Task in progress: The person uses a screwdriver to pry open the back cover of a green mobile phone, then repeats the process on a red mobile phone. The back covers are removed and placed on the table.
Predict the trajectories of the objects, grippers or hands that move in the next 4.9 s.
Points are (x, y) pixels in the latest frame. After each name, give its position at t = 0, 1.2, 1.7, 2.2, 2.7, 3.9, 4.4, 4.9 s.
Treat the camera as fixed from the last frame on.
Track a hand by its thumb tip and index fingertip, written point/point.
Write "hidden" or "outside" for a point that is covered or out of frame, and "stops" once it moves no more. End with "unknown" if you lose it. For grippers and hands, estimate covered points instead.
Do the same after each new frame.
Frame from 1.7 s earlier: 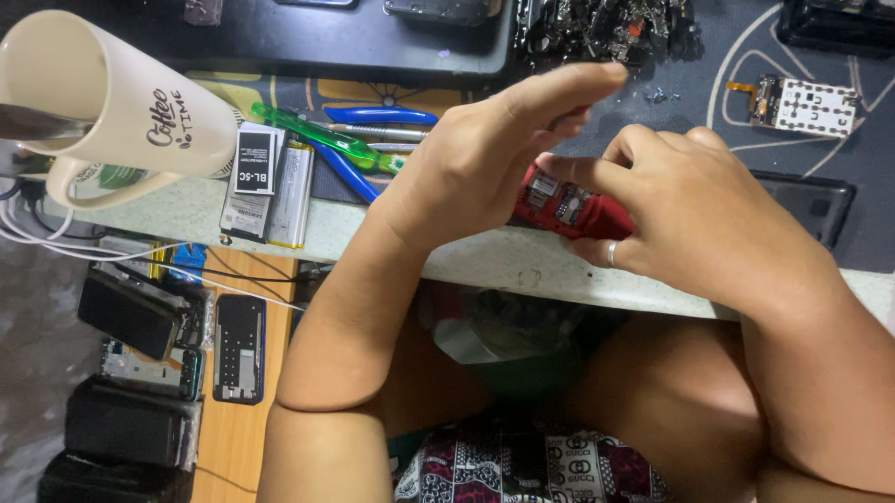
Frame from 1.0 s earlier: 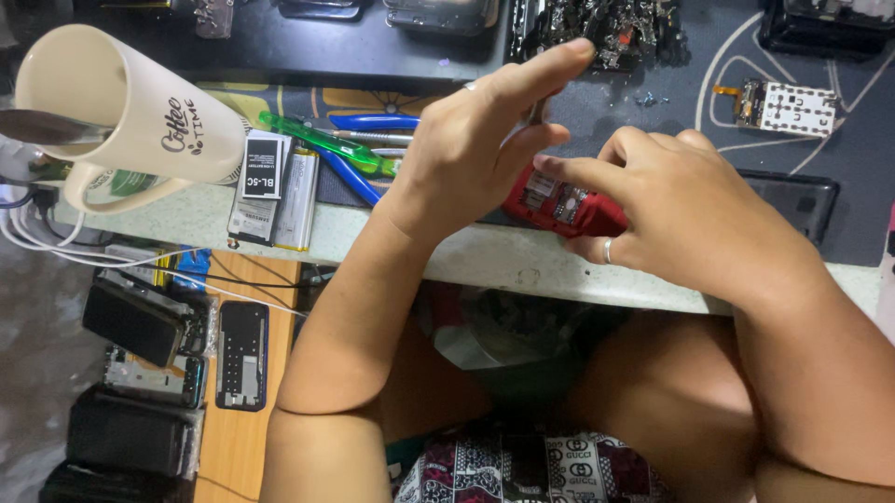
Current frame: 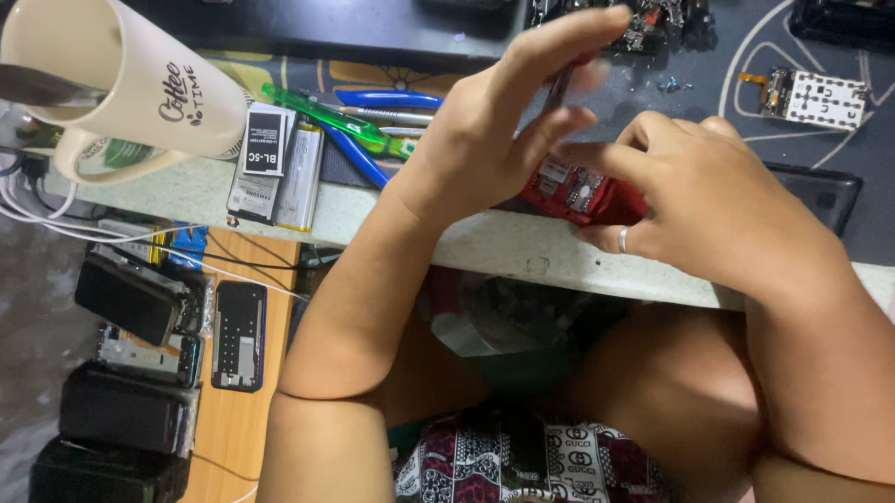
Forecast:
metal screwdriver with red cap: (558, 92) (568, 84) (567, 88) (557, 81) (555, 76) (549, 71) (573, 91) (596, 109)
left hand: (591, 118)/(586, 36) (576, 107)/(598, 33) (572, 108)/(605, 28) (568, 89)/(586, 26) (562, 104)/(573, 14) (571, 92)/outside (600, 142)/(626, 92) (607, 142)/(663, 77)
right hand: (593, 243)/(563, 159) (593, 244)/(563, 155) (593, 245)/(569, 159) (596, 243)/(582, 162) (590, 234)/(568, 146) (588, 200)/(592, 135) (591, 233)/(622, 142) (595, 232)/(609, 153)

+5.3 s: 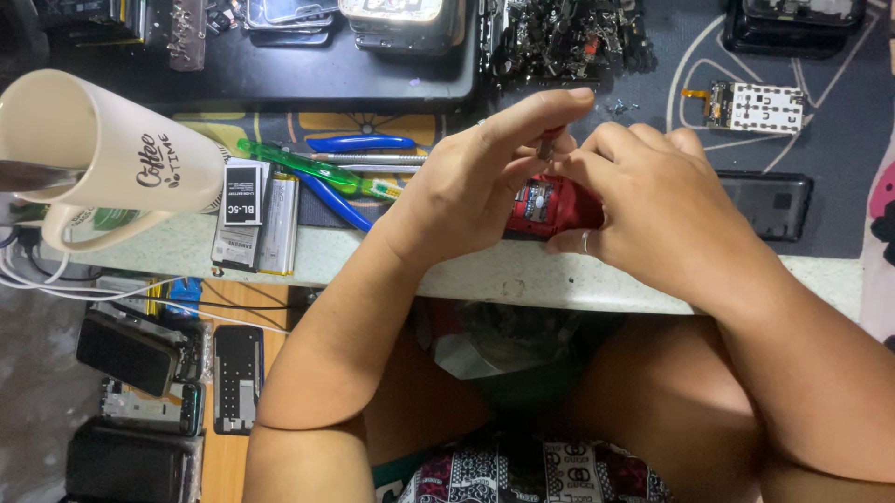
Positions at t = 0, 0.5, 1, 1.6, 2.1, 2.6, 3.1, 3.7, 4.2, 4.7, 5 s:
red mobile phone: (545, 204) (547, 204) (546, 204) (548, 204) (546, 205) (543, 202) (544, 202) (546, 204) (539, 199) (565, 171) (562, 175)
metal screwdriver with red cap: (545, 148) (555, 154) (556, 149) (557, 144) (561, 134) (551, 136) (549, 134) (542, 134) (530, 122) (469, 119) (467, 112)
left hand: (544, 159)/(561, 102) (558, 166)/(581, 106) (564, 159)/(582, 93) (580, 155)/(587, 91) (573, 160)/(584, 85) (562, 151)/(575, 87) (561, 155)/(571, 79) (554, 152)/(560, 81) (550, 148)/(547, 76) (503, 129)/(454, 56) (512, 131)/(439, 47)
right hand: (556, 251)/(557, 174) (553, 252)/(557, 176) (555, 252)/(557, 176) (556, 253)/(560, 182) (554, 253)/(559, 180) (550, 253)/(552, 178) (550, 250)/(550, 171) (548, 252)/(551, 174) (549, 251)/(546, 177) (563, 230)/(572, 143) (549, 226)/(557, 140)

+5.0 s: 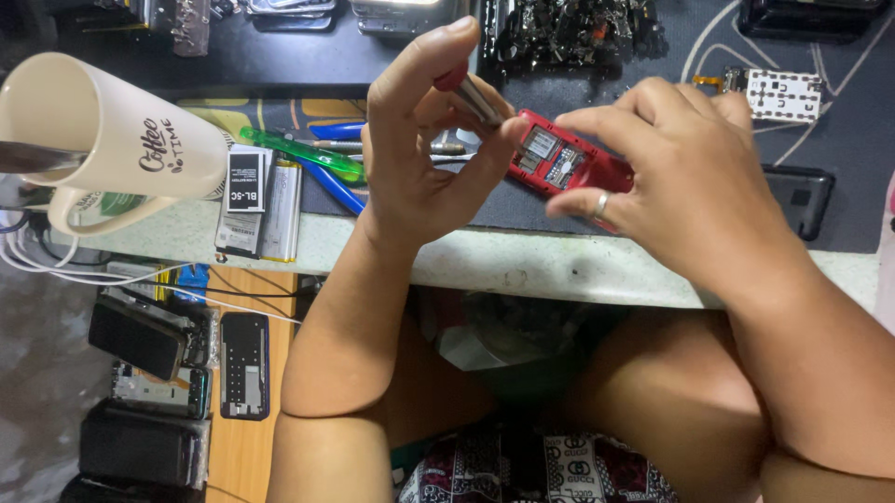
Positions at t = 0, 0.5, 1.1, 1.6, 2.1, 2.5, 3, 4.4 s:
red mobile phone: (571, 168) (562, 169) (559, 182) (559, 190) stops
metal screwdriver with red cap: (475, 101) (478, 102) (484, 101) (494, 101) (486, 98) (478, 102) (487, 110) (506, 124)
left hand: (521, 121)/(448, 33) (504, 111)/(467, 37) (507, 113)/(478, 46) (514, 115)/(491, 43) (502, 123)/(480, 38) (511, 125)/(467, 39) (506, 127)/(478, 49) (519, 129)/(524, 82)
right hand: (557, 220)/(567, 131) (549, 177)/(564, 143) (537, 215)/(553, 141) (532, 221)/(573, 157) (532, 229)/(574, 160) stops

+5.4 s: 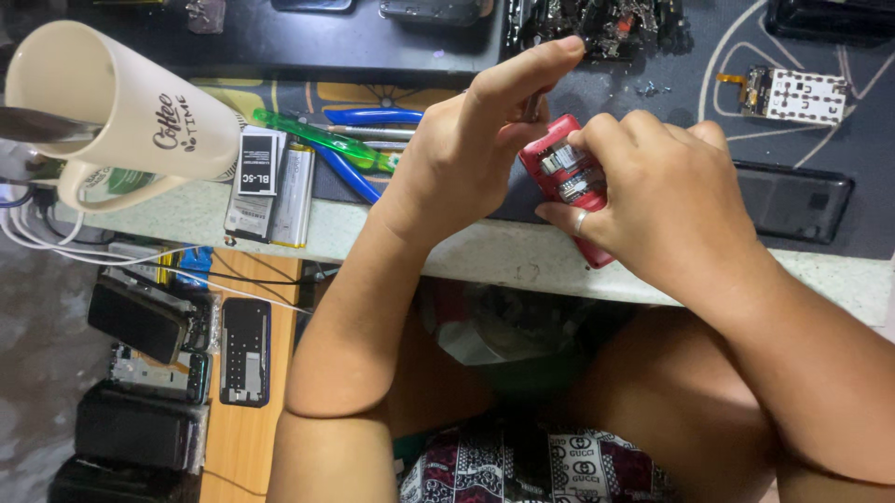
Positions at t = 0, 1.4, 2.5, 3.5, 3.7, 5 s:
metal screwdriver with red cap: (530, 108) (521, 104) (526, 113) (531, 112) (525, 115) (493, 100)
left hand: (540, 118)/(536, 62) (530, 124)/(525, 58) (530, 126)/(556, 62) (530, 128)/(554, 59) (541, 125)/(555, 55) (526, 108)/(496, 36)
right hand: (546, 222)/(588, 154) (547, 225)/(594, 160) (547, 228)/(593, 159) (549, 229)/(595, 160) (548, 226)/(594, 158) (547, 221)/(574, 132)

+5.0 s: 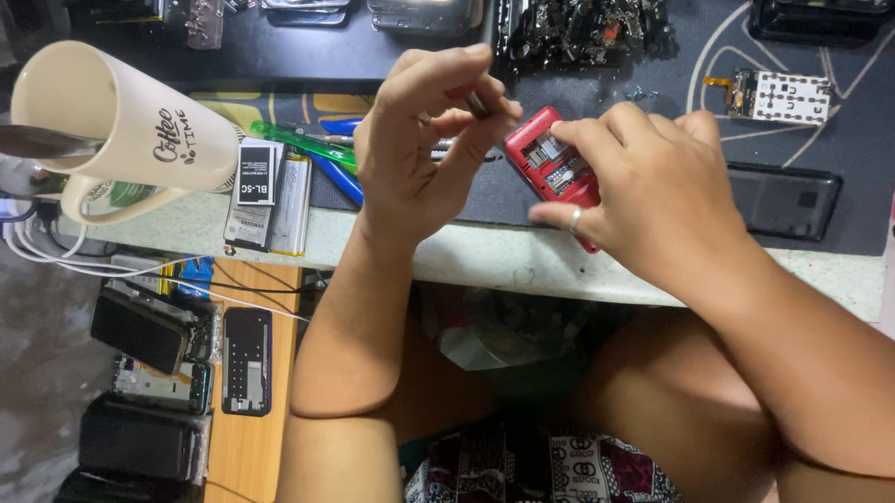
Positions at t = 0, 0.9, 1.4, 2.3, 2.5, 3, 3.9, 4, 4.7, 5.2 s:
red mobile phone: (561, 176) (575, 185) (574, 185) (575, 184) (573, 187) (572, 188) (577, 187) (577, 188) (580, 185) (571, 181)
metal screwdriver with red cap: (478, 108) (558, 163) hidden hidden hidden hidden hidden hidden (569, 177) (559, 161)
left hand: (512, 114)/(477, 47) (567, 175)/(557, 128) (562, 181)/(590, 143) (566, 189)/(600, 149) (565, 190)/(588, 148) (564, 188)/(596, 152) (576, 188)/(611, 139) (587, 204)/(612, 146) (564, 190)/(585, 134) (560, 175)/(580, 125)
right hand: (539, 224)/(562, 136) (552, 238)/(568, 144) (578, 243)/(581, 171) (566, 239)/(583, 178) (562, 234)/(564, 147) (570, 240)/(585, 180) (574, 223)/(583, 169) (573, 216)/(566, 150) (560, 219)/(579, 161) (573, 197)/(582, 156)

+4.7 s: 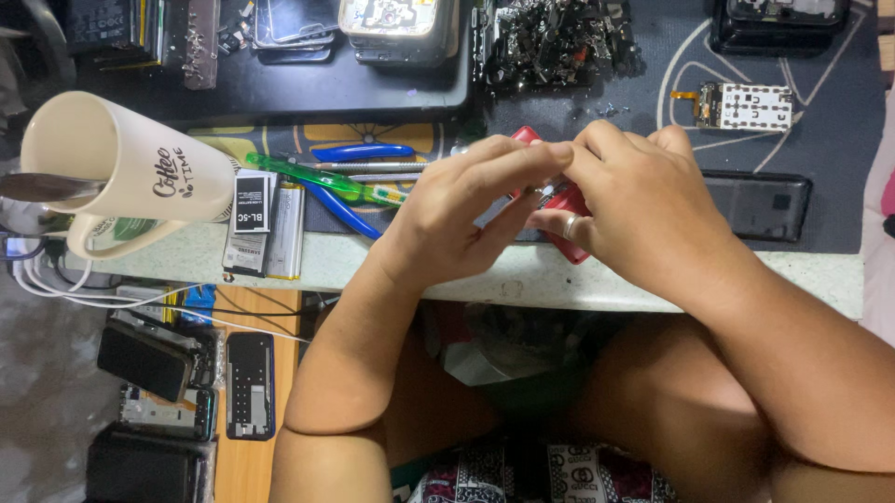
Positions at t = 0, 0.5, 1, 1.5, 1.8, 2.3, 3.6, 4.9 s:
red mobile phone: (558, 194) (549, 190) (541, 196) (540, 192) (541, 188) (540, 188) (531, 194) (542, 207)
metal screwdriver with red cap: (538, 187) (527, 173) (514, 172) (517, 170) (512, 167) (493, 164) (442, 128) (479, 132)
left hand: (537, 199)/(548, 147) (532, 185)/(540, 139) (520, 183)/(531, 131) (531, 186)/(534, 127) (525, 177)/(531, 119) (512, 171)/(480, 119) (475, 136)/(391, 85) (505, 139)/(471, 82)
right hand: (540, 227)/(555, 171) (551, 205)/(558, 166) (546, 244)/(542, 203) (543, 240)/(536, 201) (545, 241)/(532, 199) (548, 233)/(531, 192) (588, 236)/(505, 209) (525, 252)/(509, 169)

